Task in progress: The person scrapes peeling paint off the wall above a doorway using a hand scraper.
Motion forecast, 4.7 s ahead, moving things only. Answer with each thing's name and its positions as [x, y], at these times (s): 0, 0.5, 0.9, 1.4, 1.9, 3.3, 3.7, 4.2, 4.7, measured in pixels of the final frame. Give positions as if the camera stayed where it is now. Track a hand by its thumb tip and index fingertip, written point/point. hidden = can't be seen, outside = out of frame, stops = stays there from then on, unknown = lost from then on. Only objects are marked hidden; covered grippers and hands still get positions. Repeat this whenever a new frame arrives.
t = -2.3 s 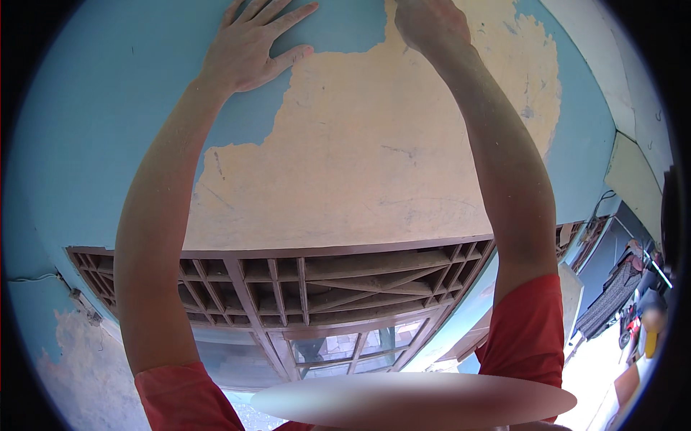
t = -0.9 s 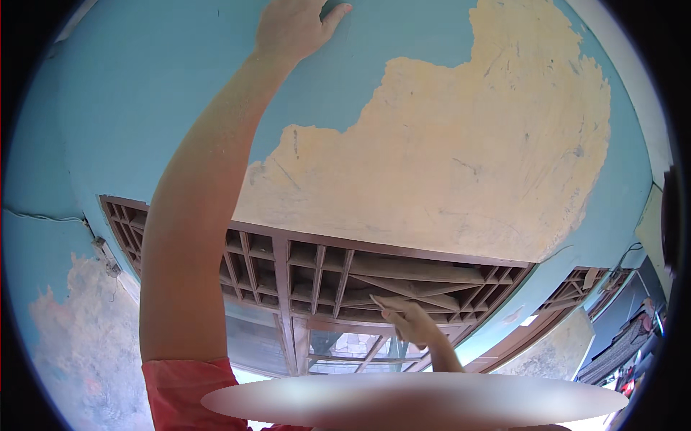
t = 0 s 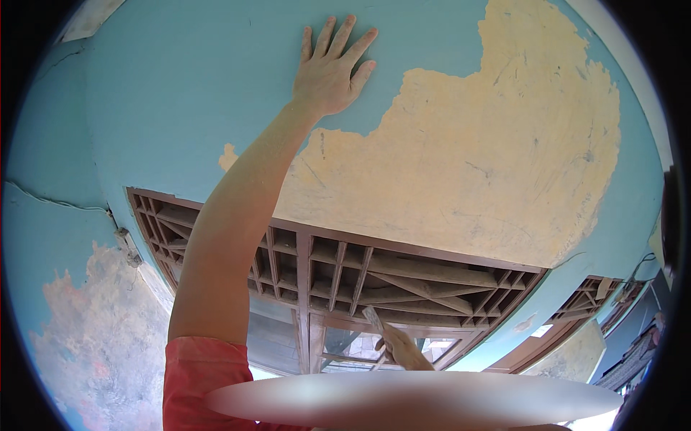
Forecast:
metal paint scraper: [376, 323] [382, 31] [370, 21] [367, 21] [370, 20] [309, 40] [332, 64] [362, 100] [392, 141]
left hand: [367, 64]/[370, 31] [357, 71]/[344, 28] [351, 72]/[336, 28] [346, 73]/[330, 30] [345, 74]/[331, 31] [331, 79]/[308, 41] [324, 95]/[306, 57] [326, 99]/[307, 61] [274, 95]/[241, 67]
right hand: [382, 333]/[376, 322] [412, 60]/[400, 45] [402, 43]/[389, 29] [400, 43]/[392, 37] [394, 37]/[399, 41] [325, 46]/[325, 37] [295, 36]/[292, 34] [279, 26]/[274, 20] [392, 170]/[392, 135]

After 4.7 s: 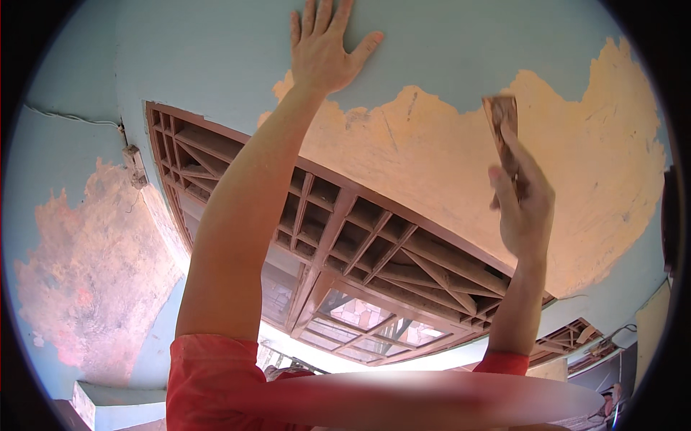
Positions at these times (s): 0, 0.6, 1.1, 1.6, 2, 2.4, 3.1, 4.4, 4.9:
metal paint scraper: [505, 138] [431, 318] [431, 335] [425, 327] [463, 278] [567, 159] hidden hidden hidden
left hand: [379, 35]/outside [405, 183]/[407, 135] [302, 203]/[283, 171] [372, 252]/[367, 205] [424, 282]/[435, 235] [505, 153]/[525, 94] [522, 75]/[533, 41] [520, 83]/[536, 54] unknown
right hand: [497, 167]/[505, 131] [435, 321]/[431, 308] [437, 336]/[426, 337] [430, 329]/[419, 332] [453, 288]/[469, 261] [565, 167]/[575, 148] [598, 127]/[592, 115] [600, 110]/[593, 98] [605, 99]/[599, 91]

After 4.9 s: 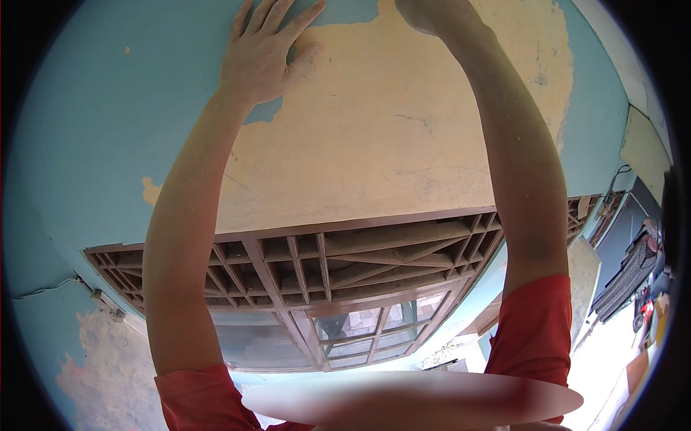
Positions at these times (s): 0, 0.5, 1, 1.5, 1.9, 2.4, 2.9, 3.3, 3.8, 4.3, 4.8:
metal paint scraper: hidden [401, 3] hidden hidden hidden hidden hidden outside outside hidden hidden

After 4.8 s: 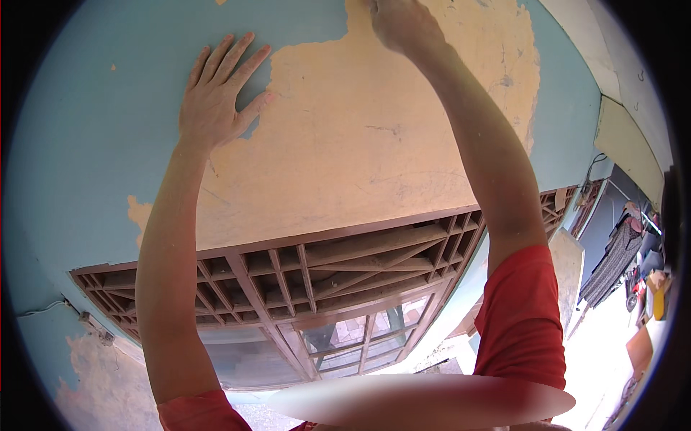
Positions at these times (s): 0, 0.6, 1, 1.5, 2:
metal paint scraper: hidden [413, 248] [415, 341] [410, 357] [412, 361]
left hand: [266, 92]/[267, 48] [254, 96]/[242, 53] [256, 195]/[230, 163] [278, 230]/[235, 196] [287, 233]/[241, 198]
right hand: [381, 8]/outside [401, 254]/[417, 233] [408, 345]/[421, 330] [404, 360]/[419, 345] [405, 363]/[416, 352]

